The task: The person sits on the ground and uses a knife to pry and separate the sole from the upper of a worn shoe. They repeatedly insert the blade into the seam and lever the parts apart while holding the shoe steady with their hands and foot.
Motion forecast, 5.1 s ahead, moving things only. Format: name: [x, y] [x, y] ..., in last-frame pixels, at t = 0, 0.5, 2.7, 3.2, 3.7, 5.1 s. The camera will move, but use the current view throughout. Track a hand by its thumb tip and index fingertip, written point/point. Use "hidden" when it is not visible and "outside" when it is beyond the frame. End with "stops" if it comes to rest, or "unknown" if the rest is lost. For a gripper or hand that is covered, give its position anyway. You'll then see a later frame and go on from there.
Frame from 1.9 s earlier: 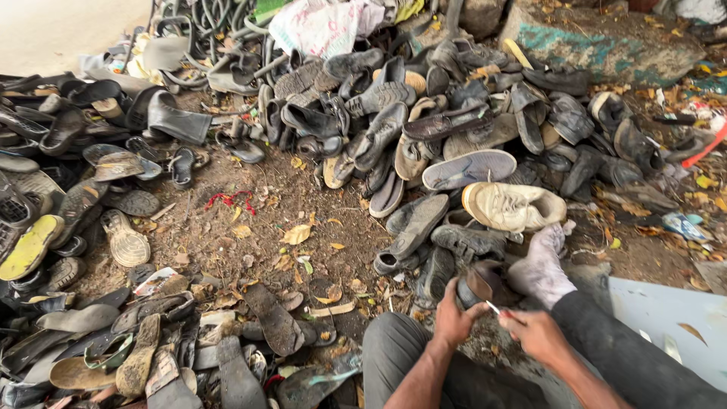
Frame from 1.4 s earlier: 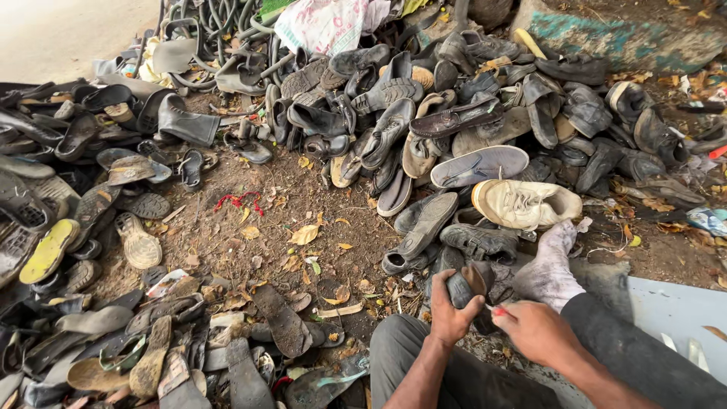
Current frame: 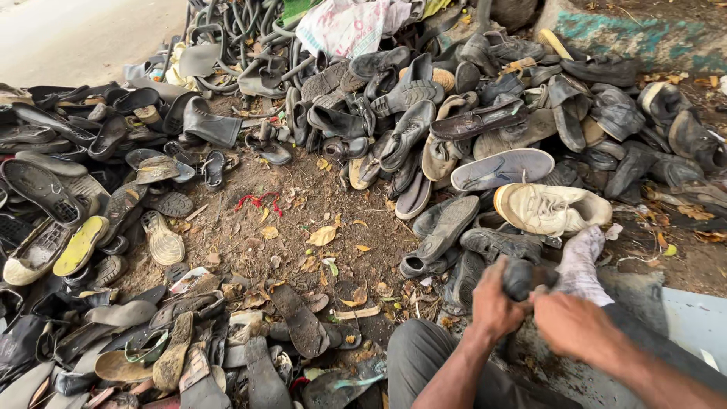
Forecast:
black shoe sole: [517, 279] [526, 269] [440, 305] [435, 297] [425, 308] [488, 296]
brown leather shoe upper: [543, 278] hidden hidden hidden hidden [504, 304]
left hand: [536, 298]/[503, 257] [530, 284]/[509, 254] [526, 298]/[494, 294] [507, 284]/[479, 276] [493, 283]/[473, 287] [495, 303]/[472, 282]
right hand: [548, 314]/[546, 303] [550, 276]/[554, 275] unknown

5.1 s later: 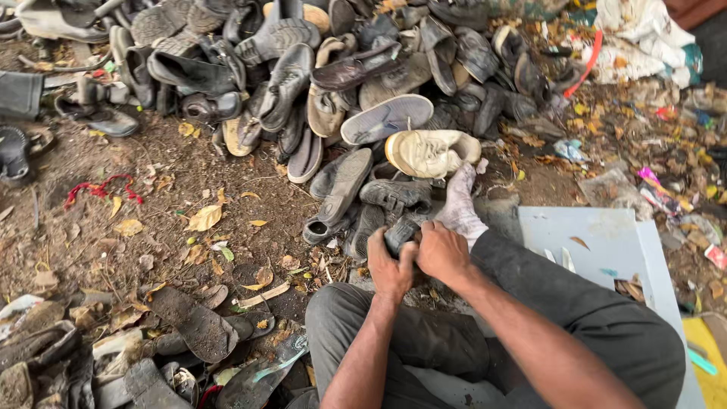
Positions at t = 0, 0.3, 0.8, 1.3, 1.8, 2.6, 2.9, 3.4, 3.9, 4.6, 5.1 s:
black shoe sole: [400, 236] [388, 228] [375, 222] [379, 225] [375, 218] [374, 212] [379, 218] [386, 230] [386, 229] [363, 227] [359, 215]
brown leather shoe upper: [413, 241] [402, 245] [385, 250] [391, 248] [395, 249] [399, 248] [409, 263] [439, 303] [446, 295] [428, 252] [433, 285]
left hand: [407, 242]/[385, 227] [398, 227]/[380, 207] [364, 186]/[363, 201] [362, 204]/[359, 211] [356, 198]/[339, 208] [359, 182]/[344, 209] [360, 180]/[345, 205] [362, 185]/[350, 209] [378, 187]/[343, 198] [353, 241]/[340, 242] [338, 223]/[336, 241]
right hand: [414, 244]/[427, 232] [402, 234]/[408, 227] [390, 225]/[392, 227] [399, 262]/[406, 262] [407, 240]/[396, 215] [402, 254]/[399, 247] [424, 285]/[424, 275] [471, 342]/[472, 322] [452, 320]/[456, 312] [380, 274]/[365, 254] [366, 271]/[368, 274]

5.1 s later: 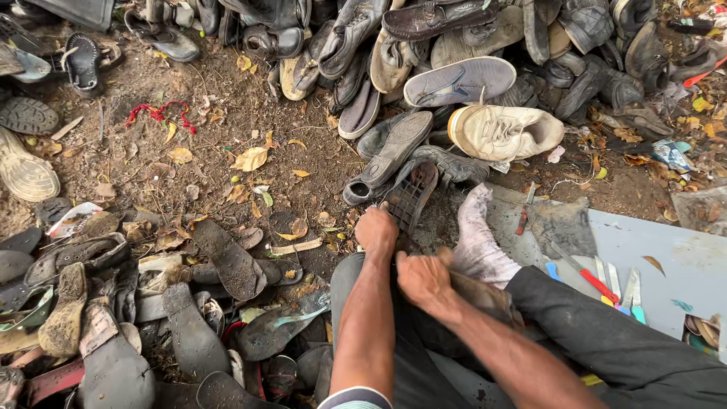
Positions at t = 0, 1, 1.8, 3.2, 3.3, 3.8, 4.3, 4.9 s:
black shoe sole: [409, 199] [424, 221] [449, 240] hidden hidden hidden hidden hidden
brown leather shoe upper: [477, 295] [524, 249] hidden hidden hidden hidden hidden hidden
dusty dark grey shoe: hidden hidden [415, 198] [415, 198] [415, 198] [415, 198] [434, 229] [435, 223]
left hand: [385, 202]/[379, 220] [410, 222]/[395, 219] [427, 241]/[417, 252] [405, 197]/[407, 197] [419, 212]/[418, 207] [419, 215]/[406, 202] [426, 229]/[428, 233] [443, 253]/[439, 243]
right hand: [406, 263]/[408, 266] [535, 219]/[550, 222] [457, 310]/[462, 277] [482, 275]/[481, 269] [478, 278]/[474, 275] [485, 313]/[483, 301] [479, 309]/[476, 297] [506, 345]/[511, 332]

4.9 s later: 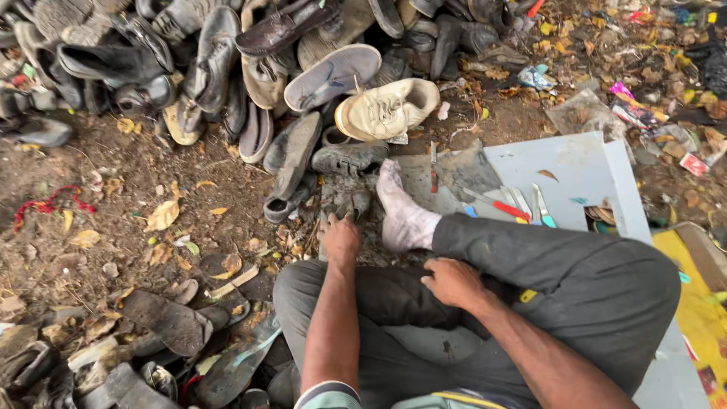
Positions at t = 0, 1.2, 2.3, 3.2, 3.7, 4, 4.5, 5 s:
dusty dark grey shoe: [344, 202] [370, 207] [379, 202] [373, 209] [372, 202] [368, 205] [376, 207] [370, 211]
red-handled knife: [504, 207] [504, 207] [504, 207] [541, 197] [539, 197] [398, 210] [393, 208] [395, 224]
left hand: [356, 225]/[351, 218] [370, 225]/[373, 219] [386, 215]/[387, 205] [376, 225]/[378, 218] [378, 211]/[376, 214] [375, 205]/[374, 215] [376, 212]/[377, 207] [379, 210]/[375, 208]
right hand: [423, 279]/[426, 266] [424, 258]/[429, 248] [593, 227]/[595, 219] [539, 199]/[541, 197] [560, 209]/[540, 203] [405, 217]/[406, 215] [399, 219]/[398, 215] [398, 227]/[399, 229]

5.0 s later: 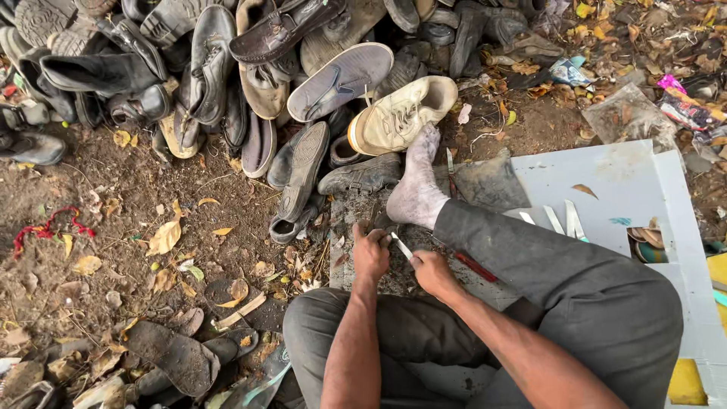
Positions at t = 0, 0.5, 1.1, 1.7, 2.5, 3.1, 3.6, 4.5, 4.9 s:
dusty dark grey shoe: [378, 233] [381, 237] [387, 239] [412, 243] [418, 253] [425, 238] [425, 242] [390, 252] [395, 254]
red-handled knife: [407, 251] [401, 259] [408, 262] [417, 266] [415, 304] [437, 291] [446, 296] [443, 269] [442, 266]
left hand: [388, 236]/[385, 232] [390, 238]/[385, 233] [394, 237]/[392, 232] [408, 228]/[414, 225] [408, 225]/[417, 224] [422, 262]/[431, 235] [426, 260]/[432, 261] [423, 253]/[419, 246] [423, 241]/[414, 240]
right hand: [409, 254]/[411, 256] [406, 262]/[406, 268] [409, 284]/[409, 278] [419, 279]/[415, 281] [415, 287]/[409, 295] [436, 292]/[430, 295] [443, 302]/[438, 305] [443, 274]/[443, 276] [440, 271]/[443, 267]

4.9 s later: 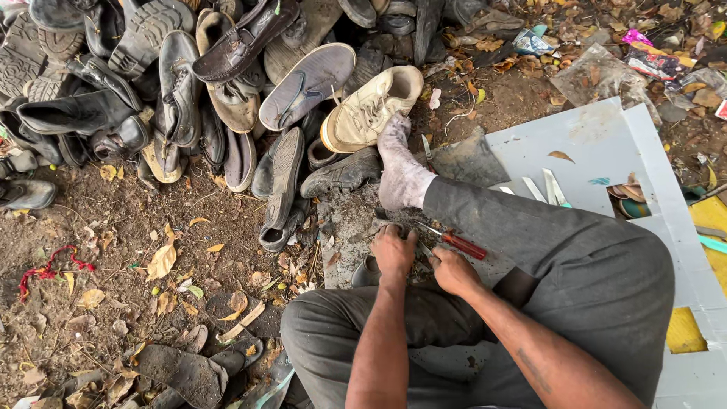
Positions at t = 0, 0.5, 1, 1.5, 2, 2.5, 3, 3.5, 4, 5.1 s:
dusty dark grey shoe: [384, 248] [382, 244] [382, 246] [381, 239] [382, 239] [384, 239] [387, 241] [384, 232] [386, 234] [388, 221]
red-handled knife: [429, 253] [421, 241] [422, 256] [415, 268] [407, 259] [405, 267] [405, 269] [407, 259] [409, 251] [404, 252]
left hand: [409, 231]/[400, 232] [406, 232]/[403, 235] [403, 230]/[399, 234] [392, 225]/[389, 238] [382, 222]/[386, 223] [374, 222]/[377, 223] [371, 221]/[375, 224] [392, 245]/[378, 242] [385, 255]/[386, 248] [392, 240]/[389, 241]
right hand: [430, 258]/[434, 255] [419, 244]/[424, 246] [422, 260]/[427, 264] [416, 269]/[419, 269] [409, 270]/[412, 272] [412, 276]/[411, 273] [416, 283]/[413, 276] [416, 269]/[414, 264] [416, 258]/[411, 253] [405, 261]/[407, 265]

